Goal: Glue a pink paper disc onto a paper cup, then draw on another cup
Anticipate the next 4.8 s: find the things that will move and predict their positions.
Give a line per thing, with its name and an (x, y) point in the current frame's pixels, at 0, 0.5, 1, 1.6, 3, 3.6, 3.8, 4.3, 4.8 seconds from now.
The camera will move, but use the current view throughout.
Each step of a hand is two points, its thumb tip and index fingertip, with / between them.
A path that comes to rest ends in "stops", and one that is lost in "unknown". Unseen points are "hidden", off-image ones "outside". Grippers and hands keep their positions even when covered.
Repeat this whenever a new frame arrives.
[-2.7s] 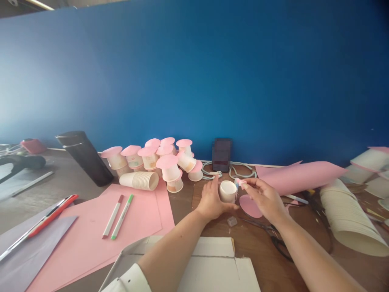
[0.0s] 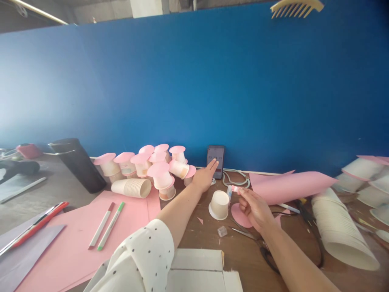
small pink glue applicator: (235, 189) (234, 190) (239, 191) (231, 195) (229, 196) (228, 196) (229, 196) (241, 190) (241, 197)
left hand: (210, 177)/(218, 162) (214, 181)/(219, 169) (220, 185)/(209, 171) (225, 214)/(217, 198) (223, 213)/(215, 191) (223, 214)/(220, 194) stops
right hand: (239, 188)/(237, 189) (239, 188)/(236, 189) (241, 189)/(237, 187) (232, 194)/(229, 192) (232, 193)/(230, 191) (230, 195)/(229, 192) (230, 195)/(229, 193) (246, 187)/(242, 189) (241, 193)/(242, 195)

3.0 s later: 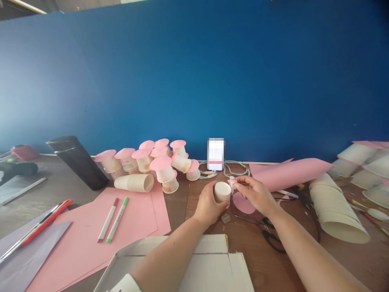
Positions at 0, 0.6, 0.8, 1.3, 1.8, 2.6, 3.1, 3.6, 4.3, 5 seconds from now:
small pink glue applicator: (233, 183) (232, 184) (233, 183) (244, 178) (244, 184) (242, 189) stops
right hand: (234, 182)/(233, 181) (233, 184)/(231, 182) (233, 184)/(231, 183) (248, 176)/(244, 178) (243, 182)/(244, 184) (240, 186)/(241, 189) (249, 182)/(247, 182) (250, 195)/(256, 204) (254, 210)/(246, 200) (251, 210)/(238, 195)

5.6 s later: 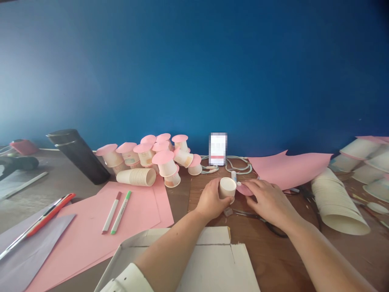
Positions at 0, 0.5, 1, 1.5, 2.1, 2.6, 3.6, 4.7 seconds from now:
white paper cup: (227, 189) (228, 189) (226, 192) (225, 195) stops
pink paper disc: (245, 190) (245, 180) (228, 181) (228, 184) stops
left hand: (231, 198)/(227, 181) (231, 199)/(225, 181) (231, 198)/(222, 177) (231, 198)/(216, 171) (232, 198)/(217, 171) (232, 198)/(217, 173) (221, 173)/(217, 183) (221, 177)/(219, 180)
right hand: (252, 195)/(242, 185) (254, 181)/(252, 178) (240, 186)/(235, 181) (242, 191)/(233, 185) (245, 192)/(236, 183) (227, 194)/(235, 173) (242, 180)/(240, 184) (235, 184)/(236, 183)

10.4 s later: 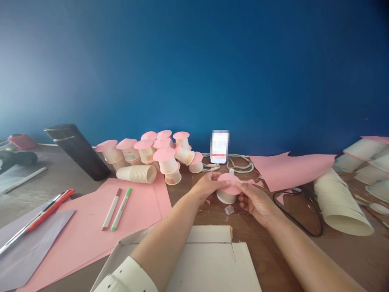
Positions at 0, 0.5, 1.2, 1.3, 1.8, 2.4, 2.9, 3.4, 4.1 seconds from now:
right hand: (236, 182)/(236, 186) (233, 186)/(233, 186) (231, 188)/(231, 183) (231, 188)/(231, 183) (236, 177)/(236, 185) (236, 175)/(233, 180) (228, 176)/(226, 177) (224, 175)/(223, 178) (229, 174)/(227, 181)

